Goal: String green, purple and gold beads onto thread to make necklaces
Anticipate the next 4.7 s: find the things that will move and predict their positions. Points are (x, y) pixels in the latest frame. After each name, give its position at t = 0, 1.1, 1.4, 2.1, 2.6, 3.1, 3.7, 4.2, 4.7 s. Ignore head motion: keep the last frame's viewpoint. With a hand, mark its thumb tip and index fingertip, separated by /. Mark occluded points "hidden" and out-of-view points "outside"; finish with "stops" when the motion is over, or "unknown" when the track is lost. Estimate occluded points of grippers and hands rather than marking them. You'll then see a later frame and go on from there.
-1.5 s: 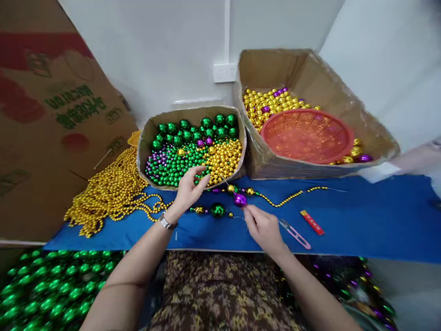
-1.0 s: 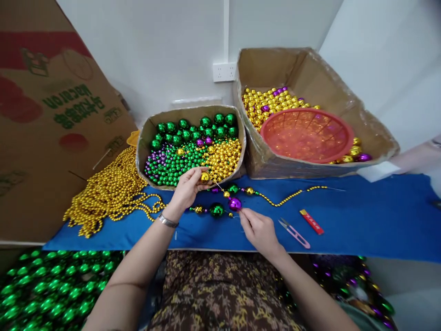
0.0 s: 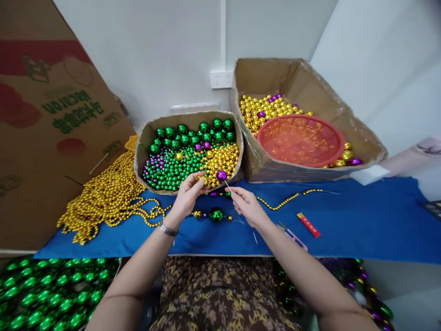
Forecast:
long beading needle: (227, 186) (225, 190) (228, 189) (221, 192) (213, 200) (210, 201) (209, 205) (211, 207) (204, 205)
large purple bead: (221, 176) (215, 173) (219, 173) (211, 179) (201, 187) (197, 188) (191, 191) (193, 197) (215, 213)
medium gold bead: (204, 187) hidden hidden (195, 193) (189, 201) (184, 204) (178, 209) (181, 212) (180, 204)
small green bead: hidden hidden hidden (199, 186) (199, 200) (193, 202) (180, 200) (190, 212) (183, 195)
left hand: (204, 178)/(205, 172) (195, 181)/(198, 178) (197, 182)/(199, 184) (198, 183)/(202, 183) (197, 199)/(201, 197) (191, 203)/(194, 198) (177, 201)/(184, 197) (189, 213)/(194, 209) (181, 193)/(186, 191)
right hand: (229, 189)/(223, 188) (231, 207)/(225, 200) (232, 208)/(226, 200) (227, 207)/(223, 203) (223, 212)/(217, 207) (220, 215)/(214, 210) (222, 220)/(216, 214) (224, 219)/(218, 213) (227, 222)/(220, 215)

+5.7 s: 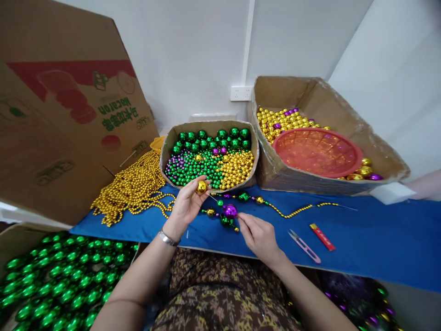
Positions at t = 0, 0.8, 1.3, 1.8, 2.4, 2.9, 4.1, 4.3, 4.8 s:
long beading needle: (215, 199) (216, 198) (224, 204) (225, 208) (232, 202) (228, 200) (240, 217) (240, 207) (248, 194)
large purple bead: (229, 211) (230, 210) (229, 209) (228, 214) (235, 210) (233, 209) (244, 224) (247, 223) (241, 220)
medium gold bead: (202, 187) (204, 189) (212, 195) (218, 197) (226, 193) (223, 192) (235, 213) (244, 215) (251, 223)
small green bead: (220, 203) (220, 201) (220, 201) (223, 206) (231, 201) (228, 200) hidden hidden hidden
small purple bead: hidden hidden hidden hidden hidden (190, 160) (232, 204) (241, 211) (250, 214)
left hand: (198, 181)/(205, 176) (202, 184)/(207, 178) (215, 195)/(212, 187) (215, 195)/(218, 185) (186, 168)/(184, 167) (190, 160)/(191, 158) (233, 206)/(232, 204) (242, 203)/(242, 204) (244, 189)/(244, 185)
right hand: (241, 220)/(235, 214) (240, 218)/(235, 213) (241, 217)/(234, 213) (231, 217)/(229, 220) (236, 213)/(236, 216) (235, 214)/(234, 216) (249, 226)/(245, 217) (258, 221)/(251, 213) (251, 207)/(245, 208)

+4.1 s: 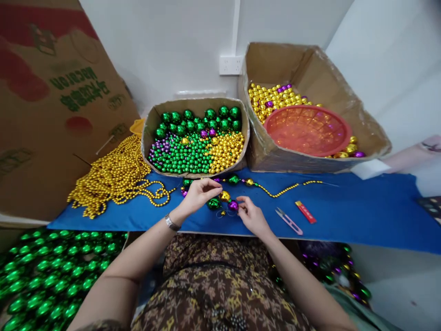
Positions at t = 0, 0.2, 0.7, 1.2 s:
long beading needle: (229, 200) (230, 191) (237, 177) (289, 160)
medium gold bead: (225, 197) (233, 199) (240, 206) (239, 200)
small purple bead: (221, 188) (230, 195) (240, 197) (248, 199)
left hand: (222, 190)/(222, 188) (231, 187)/(231, 187) (232, 173)/(233, 168) (229, 209)/(229, 198)
right hand: (239, 208)/(235, 200) (247, 203)/(241, 196) (240, 190)/(234, 192) (277, 182)/(270, 183)

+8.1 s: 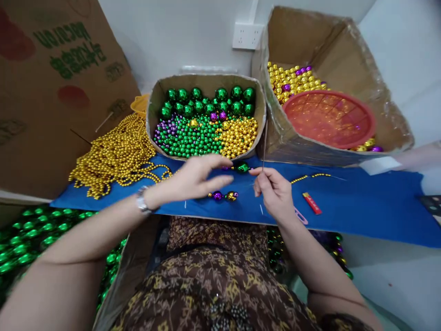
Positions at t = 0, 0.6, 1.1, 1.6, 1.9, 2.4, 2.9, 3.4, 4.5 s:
long beading needle: (265, 149) (322, 156) (306, 161) (329, 158) (303, 157) (260, 163) (231, 166) (217, 177) (221, 170)
multicolored bead necklace strand: (219, 184) (213, 179) (211, 177) (205, 176) (209, 178) stops
large purple bead: (218, 196) (217, 189) (207, 186) (202, 181) (202, 186) stops
medium gold bead: (231, 196) (234, 190) (223, 186) (218, 183) stops
small green bead: (225, 197) (226, 190) (216, 187) (211, 183) stops
small purple bead: (236, 195) (244, 190) (233, 188) (227, 183) stops
large green bead: hidden hidden hidden hidden hidden hidden (192, 133) (197, 157) (232, 179)
left hand: (225, 181)/(227, 164) (208, 192)/(206, 183) (197, 188)/(195, 180) (191, 184)/(186, 177) (200, 168)/(193, 167) (197, 114)/(194, 105) (187, 127)/(191, 123) (190, 150)/(193, 150) (204, 161)/(208, 154)
right hand: (260, 175)/(251, 173) (305, 175)/(296, 176) (294, 175)/(286, 176) (313, 171)/(304, 171) (290, 176)/(283, 174) (262, 180)/(255, 176) (242, 180)/(235, 175) (237, 194)/(229, 188) (242, 192)/(235, 189)

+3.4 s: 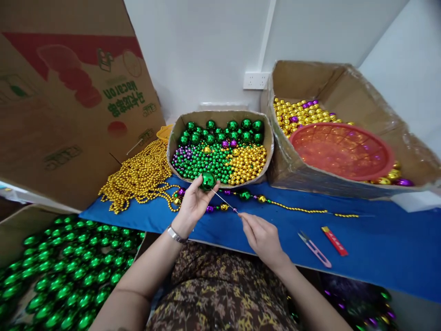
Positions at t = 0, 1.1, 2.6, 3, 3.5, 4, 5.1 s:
long beading needle: (225, 201) (229, 194) (248, 190) (244, 192) (238, 196) (237, 202) hidden
large green bead: (207, 181) (239, 204) (259, 205) (255, 206) (250, 210) (247, 212) (255, 223)
small gold bead: hidden hidden (239, 176) (234, 178) (230, 185) (232, 195) hidden
left hand: (202, 175)/(204, 175) (213, 186)/(218, 179) (239, 177)/(239, 176) (234, 173)/(234, 177) (230, 179)/(232, 184) (233, 192)/(232, 191) (264, 232)/(266, 220)
right hand: (244, 221)/(236, 214) (249, 219)/(242, 215) (270, 219)/(263, 216) (266, 221)/(259, 219) (262, 224)/(255, 221) (261, 226)/(254, 221) (266, 210)/(261, 213)

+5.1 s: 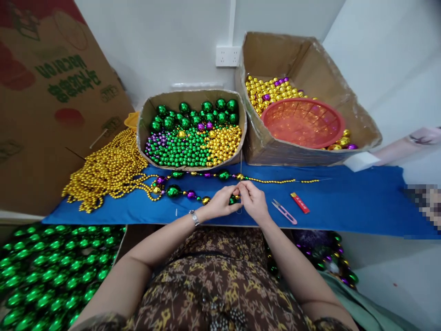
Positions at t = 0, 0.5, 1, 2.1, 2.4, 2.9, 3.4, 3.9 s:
long beading needle: hidden (281, 160) (305, 160) (347, 174) (310, 165) (279, 174) (290, 172) (312, 164)
multicolored bead necklace strand: (200, 186) (196, 186) (195, 186) (216, 191) (216, 188) (209, 188) (211, 189) (219, 189)
large purple bead: (191, 195) (191, 195) (181, 199) (216, 203) (220, 197) (207, 195) (212, 199) (230, 198)
medium gold bead: (205, 200) (199, 196) hidden (220, 204) (228, 194) (220, 194) (223, 197) (242, 196)
small green bead: (198, 199) (198, 199) (189, 197) (219, 205) (226, 196) (215, 195) (219, 199) (237, 197)
small purple bead: hidden hidden hidden (241, 206) (245, 193) (234, 196) (240, 198) (259, 197)
large green bead: (232, 199) (225, 196) (219, 196) (251, 204) (256, 194) (246, 196) (252, 198) (272, 195)
small gold bead: hidden (232, 194) (226, 193) (265, 201) (270, 193) (259, 195) (266, 198) (288, 193)
left hand: (240, 205)/(242, 195) (231, 201)/(228, 193) (224, 200)/(223, 190) (220, 208)/(219, 186) (194, 205)/(189, 200) (176, 198)/(175, 198) (180, 203)/(179, 201) (185, 206)/(192, 197)
right hand: (239, 185)/(236, 189) (278, 177)/(272, 183) (289, 172)/(287, 178) (328, 175)/(325, 179) (309, 182)/(305, 180) (289, 189)/(286, 189) (303, 189)/(298, 190) (329, 180)/(325, 183)

